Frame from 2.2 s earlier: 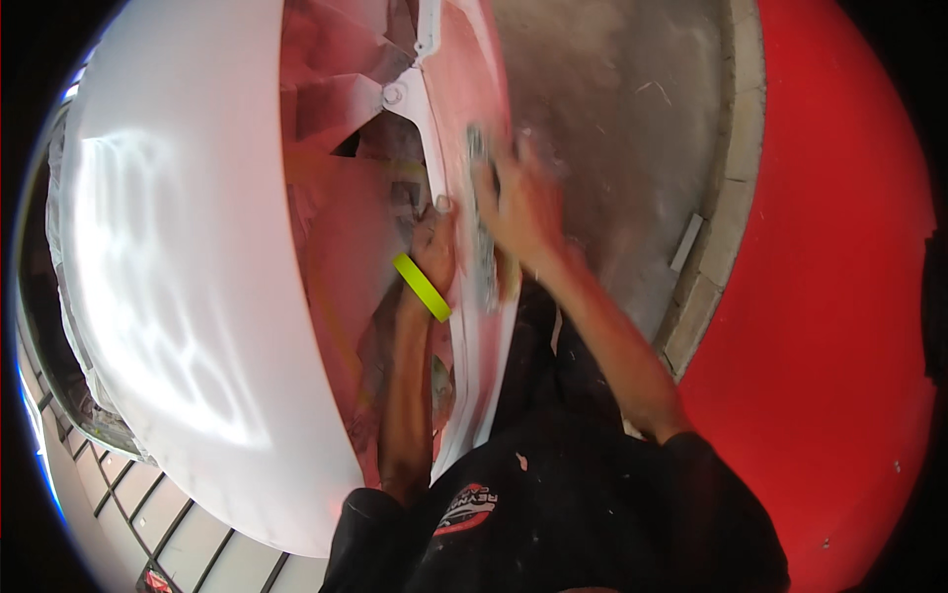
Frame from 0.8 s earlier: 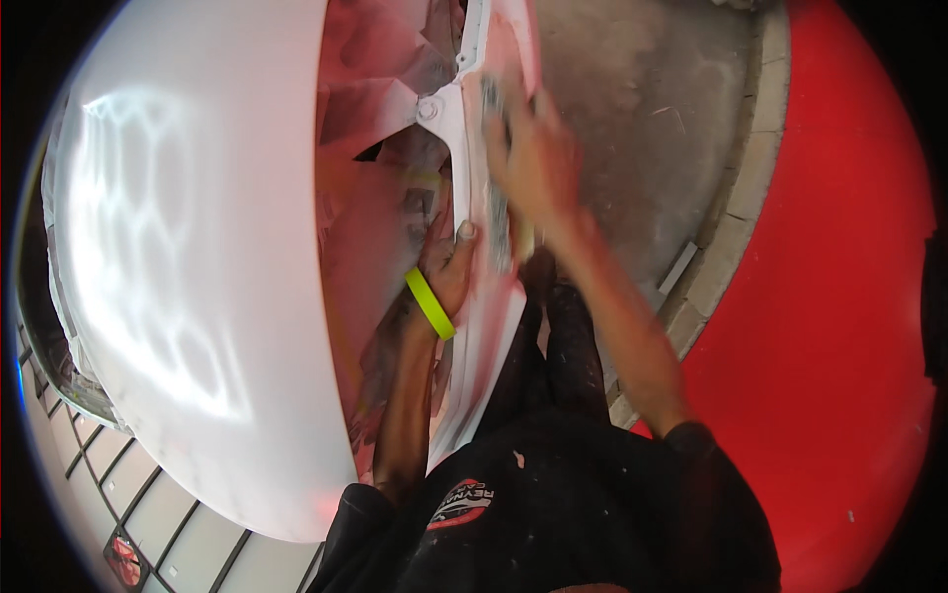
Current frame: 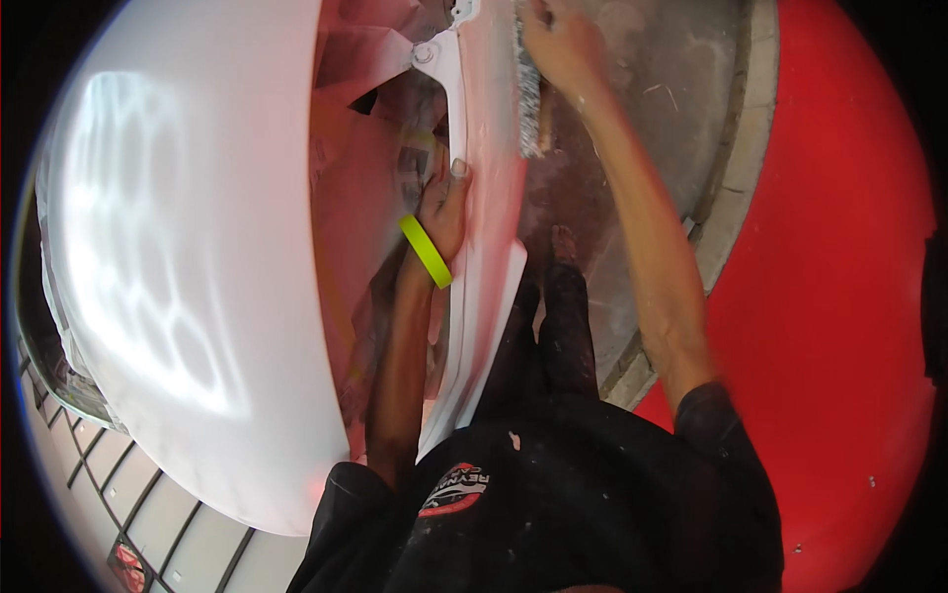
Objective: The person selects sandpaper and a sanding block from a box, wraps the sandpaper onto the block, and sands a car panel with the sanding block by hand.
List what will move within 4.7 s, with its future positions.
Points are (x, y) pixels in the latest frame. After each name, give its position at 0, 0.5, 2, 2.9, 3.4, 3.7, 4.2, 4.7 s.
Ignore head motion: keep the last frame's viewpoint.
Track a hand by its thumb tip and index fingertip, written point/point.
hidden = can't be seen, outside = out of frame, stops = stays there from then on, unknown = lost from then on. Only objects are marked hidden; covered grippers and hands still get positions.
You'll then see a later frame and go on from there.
long sanding block wrapped in sandpaper: (533, 77) (487, 227) (502, 109) (503, 79) (496, 104) (506, 77) (499, 72) (504, 111)
left hand: (462, 164)/(473, 199) (457, 159)/(479, 158) (468, 149)/(495, 148) (467, 156)/(491, 154) (462, 165)/(480, 156) (478, 162)/(478, 159) (475, 161)/(486, 149) (473, 155)/(503, 150)
right hand: (527, 8)/outside (486, 172)/(506, 115) (490, 55)/(502, 10) (481, 29)/outside (477, 49)/outside (483, 24)/outside (474, 17)/outside (482, 53)/(489, 1)

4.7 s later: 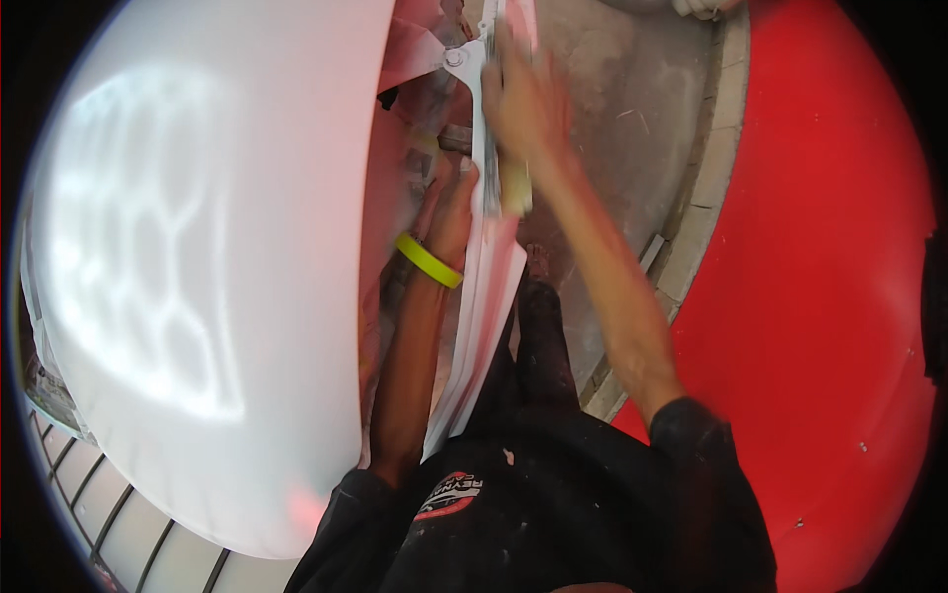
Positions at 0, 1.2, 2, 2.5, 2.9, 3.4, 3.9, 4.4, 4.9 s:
long sanding block wrapped in sandpaper: (505, 122) (508, 186) (504, 184) (512, 134) (509, 232) (589, 287) (557, 345) (561, 348) (566, 344)
left hand: (470, 165)/(496, 161) (473, 163)/(493, 160) (463, 164)/(481, 158) (470, 174)/(483, 187) (464, 163)/(475, 165) (596, 316)/(568, 268) (567, 356)/(562, 331) (565, 362)/(559, 332) (570, 358)/(564, 324)
right hand: (489, 66)/(500, 18) (501, 130)/(510, 79) (497, 127)/(504, 77) (503, 77)/(512, 27) (503, 190)/(514, 133) (595, 262)/(602, 217) (514, 323)/(472, 275) (458, 140)/(485, 75) (487, 41)/(490, 1)

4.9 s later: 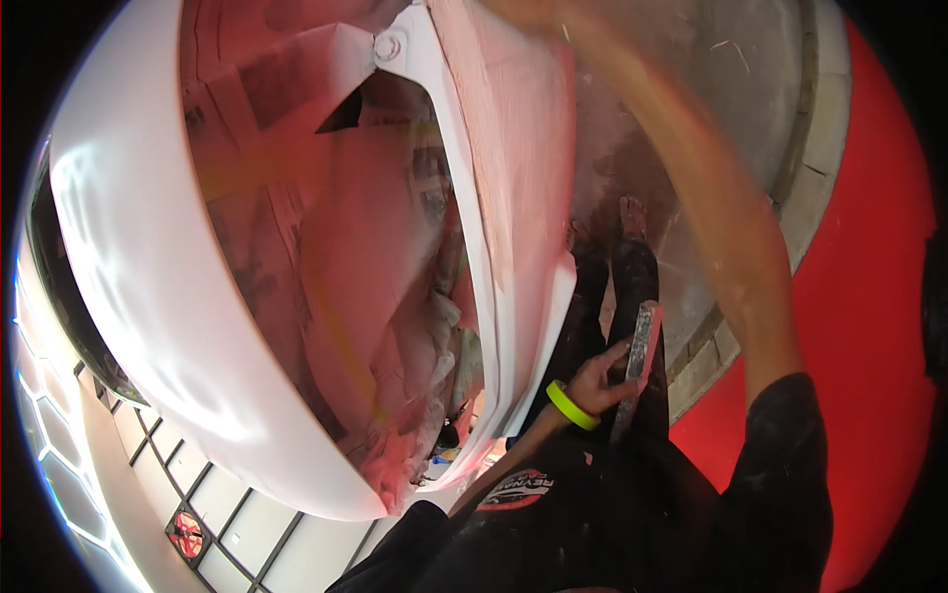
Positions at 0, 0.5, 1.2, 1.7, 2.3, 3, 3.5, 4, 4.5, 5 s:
long sanding block wrapped in sandpaper: (638, 368) (633, 359) (598, 313) (532, 292) (565, 191) (545, 259) (561, 179) (553, 188) (518, 258) (499, 314)
left hand: (639, 389)/(640, 339) (634, 368)/(632, 333) (603, 349)/(580, 265) (470, 151)/(502, 137) (506, 147)/(547, 152) (479, 153)/(519, 168) (478, 151)/(519, 158) (478, 149)/(516, 163) (457, 153)/(495, 161) (454, 168)/(491, 172)
right hand: outside (472, 407)/(451, 333) (606, 286)/(629, 207) (530, 237)/(569, 173) (566, 123)/(584, 71) (539, 195)/(562, 136) (542, 134)/(560, 75) (538, 143)/(549, 87) (511, 193)/(526, 128) (500, 251)/(508, 186)

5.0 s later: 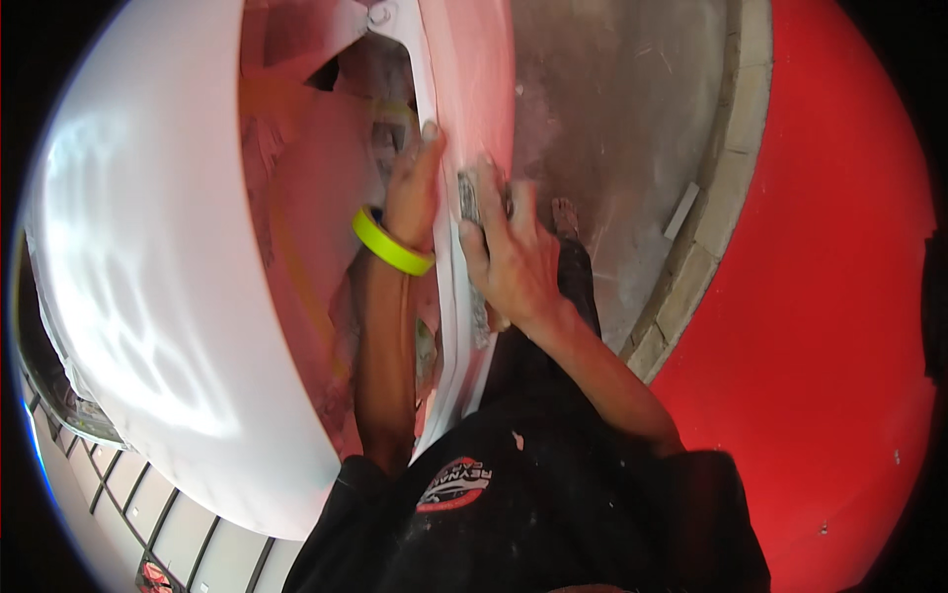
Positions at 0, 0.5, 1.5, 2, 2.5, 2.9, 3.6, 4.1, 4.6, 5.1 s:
long sanding block wrapped in sandpaper: (477, 259) (494, 224) (474, 87) (478, 8) (464, 13) (577, 150) (531, 60) outside (468, 18) (466, 49)
left hand: (434, 120)/(465, 128) (442, 142)/(476, 147) (448, 122)/(471, 135) (454, 137)/(470, 134) (443, 135)/(456, 138) (570, 145)/(535, 115) (417, 64)/(381, 43) (410, 60)/(418, 70) (395, 65)/(415, 68) (397, 67)/(406, 63)
right hand: (475, 200)/(486, 133) (480, 173)/(493, 108) (461, 24)/outside outside outside (570, 111)/(596, 55) (500, 37)/outside outside (457, 12)/outside (459, 30)/outside

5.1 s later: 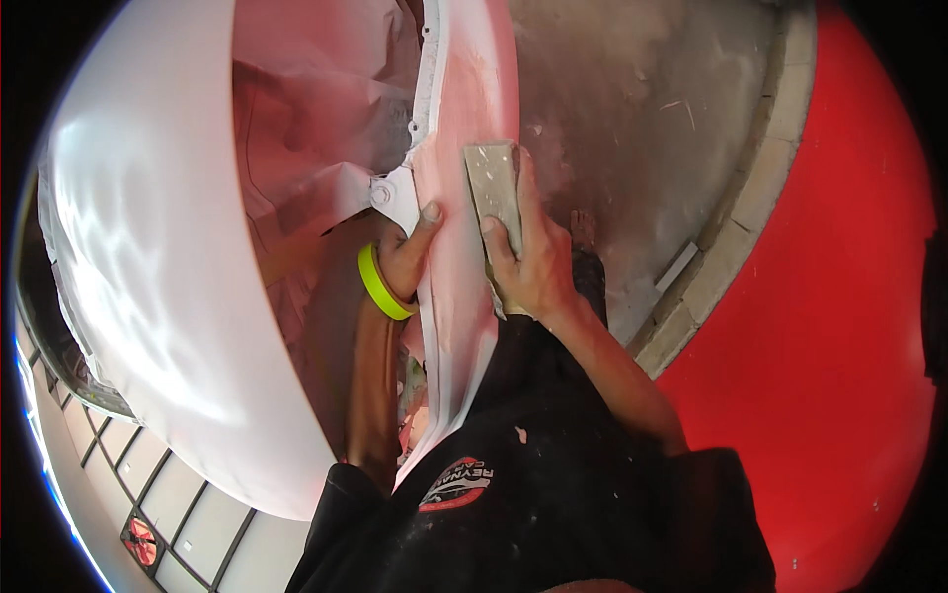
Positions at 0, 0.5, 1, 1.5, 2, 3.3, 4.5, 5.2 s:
long sanding block wrapped in sandpaper: (498, 230) (499, 174) (503, 137) (513, 195) (514, 144) (490, 221) (489, 211) (492, 139)
left hand: (437, 203)/(444, 182) (439, 205)/(447, 183) (440, 209)/(444, 183) (439, 215)/(447, 185) (441, 212)/(444, 182) (438, 212)/(440, 184) (438, 205)/(445, 181) (421, 181)/(446, 204)
right hand: (496, 193)/(535, 130) (487, 158)/(524, 86) (493, 128)/(531, 63) (500, 153)/(537, 87) (503, 133)/(540, 69) (485, 193)/(522, 122) (476, 178)/(510, 109) (479, 128)/(518, 59)

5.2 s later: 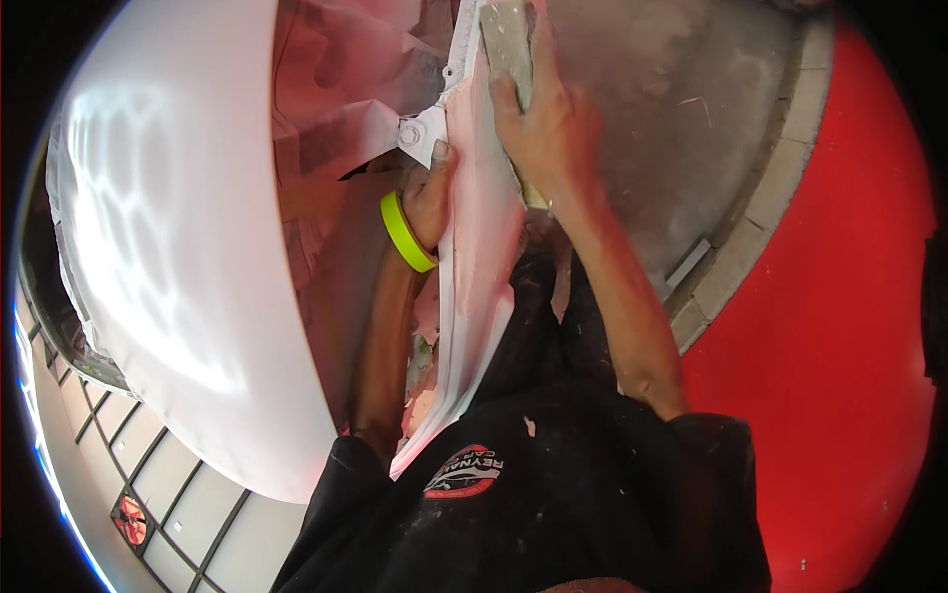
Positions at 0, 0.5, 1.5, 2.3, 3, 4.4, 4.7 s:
long sanding block wrapped in sandpaper: (517, 104) (509, 163) (580, 192) (581, 243) (551, 263) (537, 250) (460, 226)
left hand: (440, 144)/(464, 172) (443, 135)/(471, 136) (500, 217)/(466, 209) (489, 296)/(469, 274) (490, 288)/(439, 234) (440, 282)/(451, 257) (387, 244)/(358, 228)
right hand: (504, 92)/(547, 29) (496, 123)/(534, 43) (575, 156)/(605, 119) (585, 215)/(608, 180) (551, 238)/(579, 195) (537, 221)/(565, 184) (449, 214)/(490, 156)

